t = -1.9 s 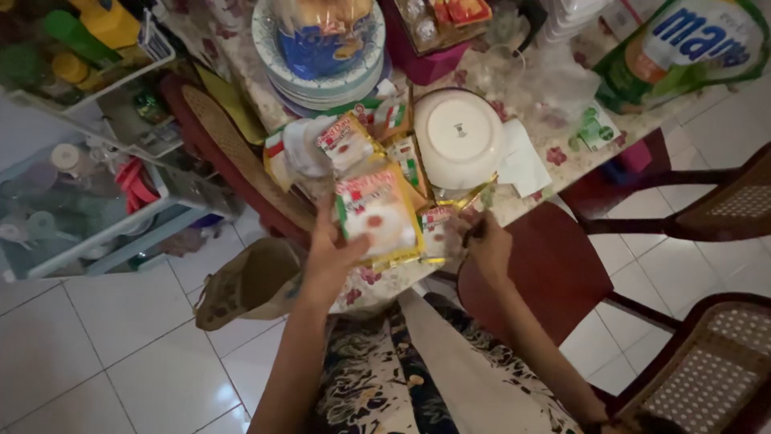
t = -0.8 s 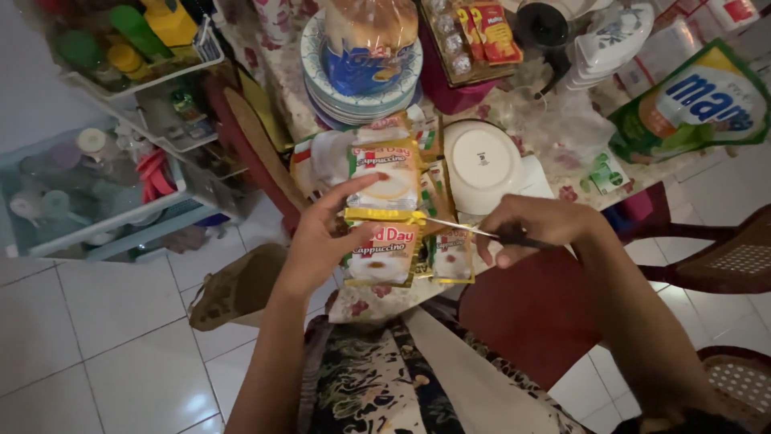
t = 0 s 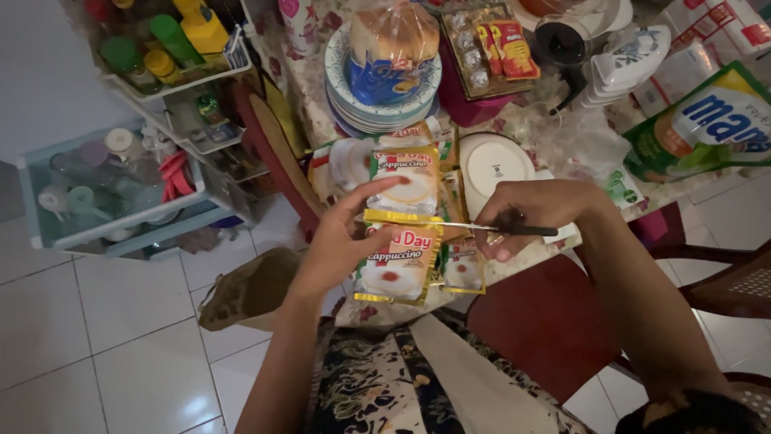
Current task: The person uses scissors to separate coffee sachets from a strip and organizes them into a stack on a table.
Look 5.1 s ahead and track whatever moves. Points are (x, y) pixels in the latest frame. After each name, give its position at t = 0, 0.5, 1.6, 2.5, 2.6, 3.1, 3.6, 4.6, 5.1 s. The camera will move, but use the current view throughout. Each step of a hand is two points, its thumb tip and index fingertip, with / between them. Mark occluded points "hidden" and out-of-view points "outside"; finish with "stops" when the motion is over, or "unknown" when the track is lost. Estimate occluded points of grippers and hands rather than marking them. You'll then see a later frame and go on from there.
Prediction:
black-handled scissors: (496, 228) (495, 227) (472, 228) (483, 233) (506, 240) (509, 268) (478, 186) (532, 246) (515, 240)
strip of cappuccino sachets: (404, 188) (411, 189) (418, 193) (411, 171) (408, 167) (414, 183) (419, 184) (432, 189) (436, 191)
Good Day cappuccino sachet: hidden hidden hidden (432, 240) (450, 248) (472, 263) stops
left hand: (396, 234)/(399, 181) (403, 238)/(405, 185) (418, 244)/(421, 190) (419, 205)/(407, 187) (392, 189)/(396, 187) (392, 198)/(404, 207) (400, 216)/(416, 219) (427, 238)/(431, 188) (433, 240)/(435, 188)
right hand: (498, 263)/(496, 254) (490, 260)/(495, 256) (480, 255)/(481, 253) (440, 258)/(450, 245) (465, 263)/(476, 258) (490, 270)/(496, 272) (440, 194)/(462, 196) (527, 280)/(514, 268) (512, 273)/(502, 265)

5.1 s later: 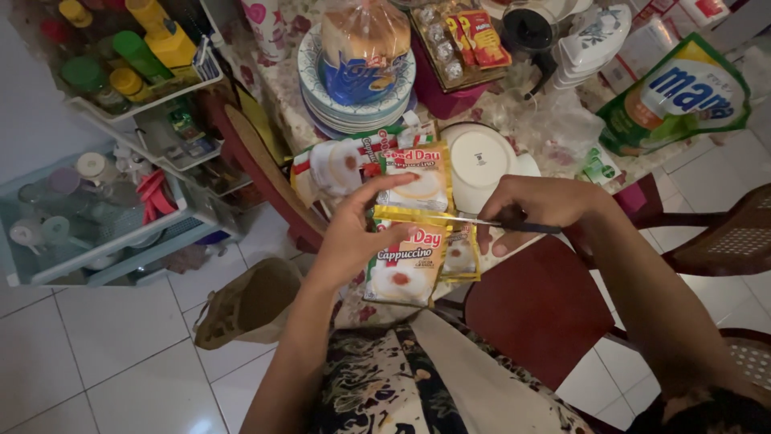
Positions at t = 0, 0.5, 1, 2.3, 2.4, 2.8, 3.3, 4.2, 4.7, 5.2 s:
black-handled scissors: (499, 224) (488, 223) (472, 223) (539, 260) (552, 263) (503, 258) (476, 189) (559, 241) (527, 231) (519, 230)
strip of cappuccino sachets: (416, 183) (417, 184) (422, 186) (419, 165) (418, 167) (418, 181) (421, 203) (427, 192) (430, 199) (428, 201)
Good Day cappuccino sachet: hidden hidden hidden (506, 239) (519, 245) (485, 236) (497, 243) stops
left hand: (418, 231)/(415, 180) (420, 236)/(417, 183) (425, 237)/(423, 187) (404, 179)/(410, 178) (406, 184)/(412, 179) (414, 198)/(382, 167) (419, 242)/(400, 205) (435, 233)/(413, 179) (441, 241)/(424, 195) (438, 241)/(425, 202)
right hand: (498, 256)/(488, 249) (488, 256)/(486, 251) (477, 260)/(466, 251) (511, 277)/(504, 264) (523, 277)/(522, 275) (492, 257)/(497, 263) (449, 196)/(450, 190) (582, 285)/(567, 269) (544, 279)/(537, 262) (532, 274)/(523, 263)

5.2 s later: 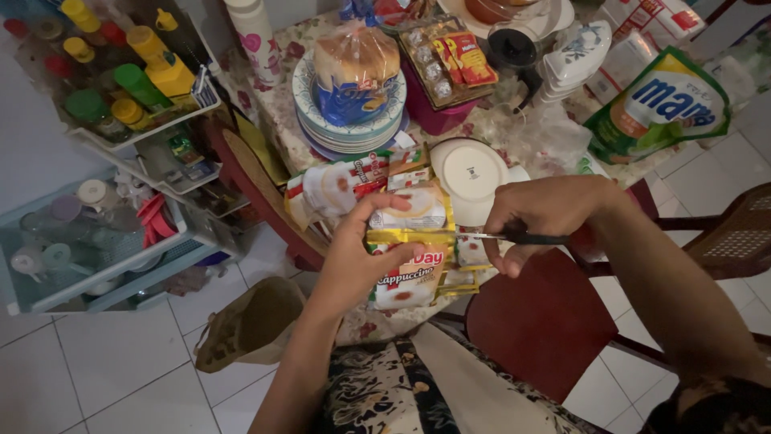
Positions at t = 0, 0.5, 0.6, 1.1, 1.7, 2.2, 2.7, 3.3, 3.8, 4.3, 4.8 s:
black-handled scissors: (500, 236) (491, 236) (484, 236) (470, 236) (463, 235) (465, 238) (465, 243) (544, 251) (494, 259) (466, 211) (465, 227)
strip of cappuccino sachets: (410, 211) (410, 213) (413, 214) (417, 216) (417, 214) (420, 209) (427, 208) (399, 193) (400, 200) (413, 230) (402, 208)
Good Day cappuccino sachet: hidden hidden hidden hidden hidden (416, 280) (423, 287) (497, 256) (455, 259) stops
left hand: (421, 250)/(406, 212) (421, 253)/(408, 216) (425, 253)/(410, 215) (428, 254)/(416, 217) (428, 251)/(415, 216) (429, 253)/(418, 210) (438, 256)/(428, 205) (367, 187)/(383, 196) (383, 207)/(396, 218) (412, 259)/(418, 266) (389, 217)/(389, 195)
right hand: (514, 279)/(506, 269) (507, 276)/(507, 270) (502, 276)/(502, 268) (487, 276)/(493, 263) (480, 273)/(489, 266) (479, 275)/(487, 265) (478, 283)/(474, 264) (517, 252)/(514, 261) (482, 255)/(488, 248) (444, 208)/(441, 222) (429, 255)/(435, 251)

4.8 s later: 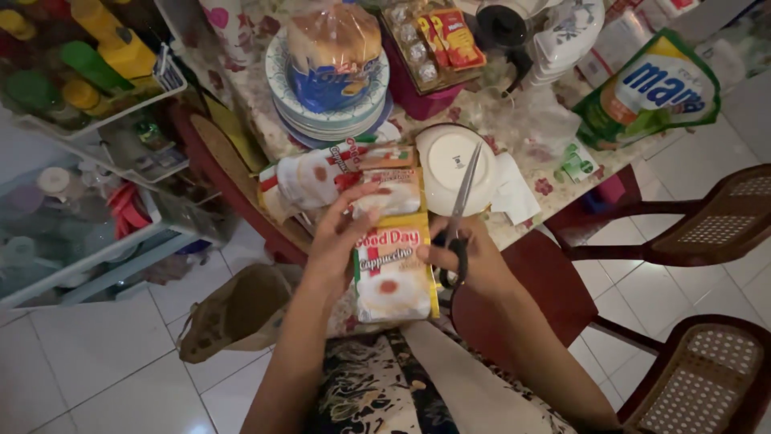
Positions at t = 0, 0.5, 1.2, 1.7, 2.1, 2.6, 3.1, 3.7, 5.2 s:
black-handled scissors: (455, 223) (553, 257) (510, 241) (498, 241) (486, 238) (461, 240) (451, 242) (471, 230) (453, 202)
strip of cappuccino sachets: (389, 203) (400, 202) (407, 208) (403, 209) (399, 208) (405, 209) (405, 207) (383, 177) (403, 234)
Good Day cappuccino sachet: hidden hidden hidden hidden hidden hidden (338, 377) (408, 268) (445, 252)
left hand: (375, 213)/(375, 188) (392, 228)/(394, 210) (412, 256)/(411, 209) (408, 257)/(408, 211) (406, 259)/(406, 210) (412, 262)/(414, 214) (412, 266)/(413, 209) (404, 214)/(390, 183) (354, 223)/(362, 216)
right hand: (417, 253)/(424, 248) (562, 306)/(547, 284) (514, 289)/(513, 272) (507, 285)/(508, 273) (501, 278)/(497, 270) (480, 281)/(475, 271) (462, 277)/(455, 262) (436, 260)/(438, 246) (424, 218)/(424, 221)

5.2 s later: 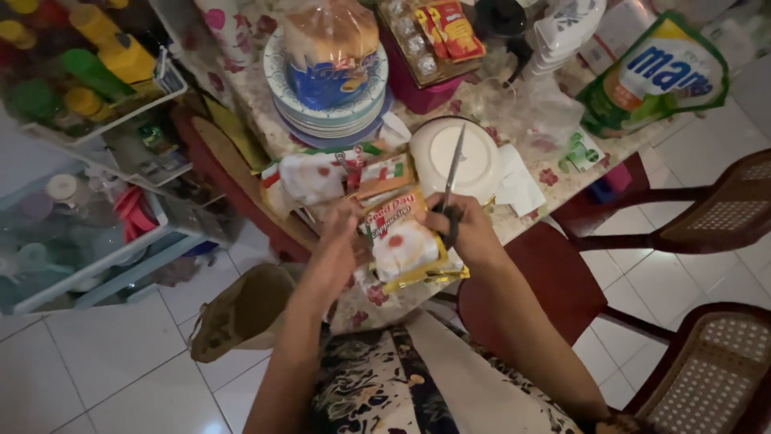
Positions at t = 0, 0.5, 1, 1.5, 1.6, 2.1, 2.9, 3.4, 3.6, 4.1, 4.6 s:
black-handled scissors: (448, 198) (452, 231) (455, 255) (469, 246) (460, 247) (494, 245) (493, 247) (488, 244) (482, 243) (467, 242) (466, 242)
strip of cappuccino sachets: (400, 231) (389, 217) (385, 206) (388, 225) (386, 225) (378, 217) (395, 212) (400, 210) (405, 209) (410, 212) (412, 212)
left hand: (350, 222)/(359, 215) (367, 197)/(359, 174) (338, 140)/(338, 145) (347, 194)/(365, 233) (336, 208)/(363, 221) (380, 259)/(358, 209) (407, 281)/(387, 212) (414, 286)/(390, 213) (418, 286)/(395, 213) (426, 288)/(403, 212) (428, 287)/(406, 212)
right hand: (420, 215)/(421, 217) (423, 268)/(439, 271) (424, 292)/(437, 289) (426, 274)/(442, 273) (417, 271)/(435, 271) (492, 285)/(483, 260) (512, 281)/(504, 275) (508, 282)/(498, 274) (501, 283)/(488, 272) (488, 279)/(471, 270) (477, 283)/(476, 267)

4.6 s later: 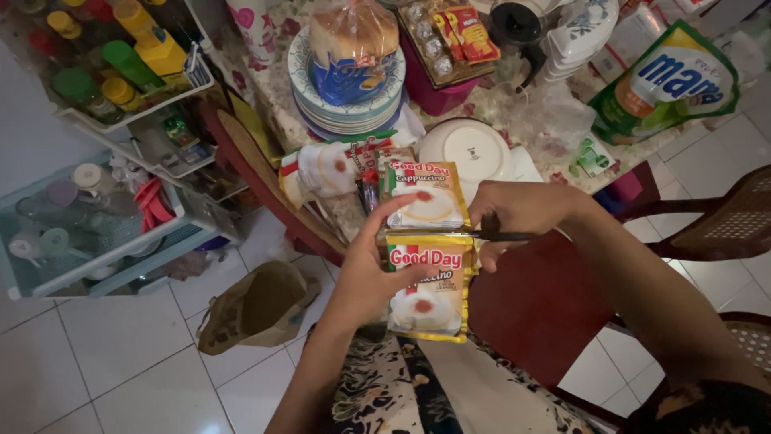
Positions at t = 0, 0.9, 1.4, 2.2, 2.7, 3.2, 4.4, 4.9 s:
black-handled scissors: (475, 234) (487, 247) (492, 248) (477, 188) (513, 210) (516, 230) (473, 226) (465, 226)
strip of cappuccino sachets: (424, 200) (406, 188) (398, 191) (411, 226) (399, 175) (410, 183) stops
Good Day cappuccino sachet: (428, 287) (432, 241) (462, 232) stops
left hand: (437, 272)/(418, 200) (424, 229)/(393, 194) (379, 204)/(378, 204) (378, 219)/(374, 205) (402, 220)/(397, 183) (414, 239)/(412, 189) (417, 253)/(412, 190) (419, 254)/(414, 191)
right hand: (484, 273)/(484, 258) (453, 269)/(454, 262) (476, 243)/(478, 238) (429, 219)/(456, 213) (500, 242)/(506, 240) (518, 272)/(520, 256) (484, 268)/(483, 256) (473, 268)/(485, 251)

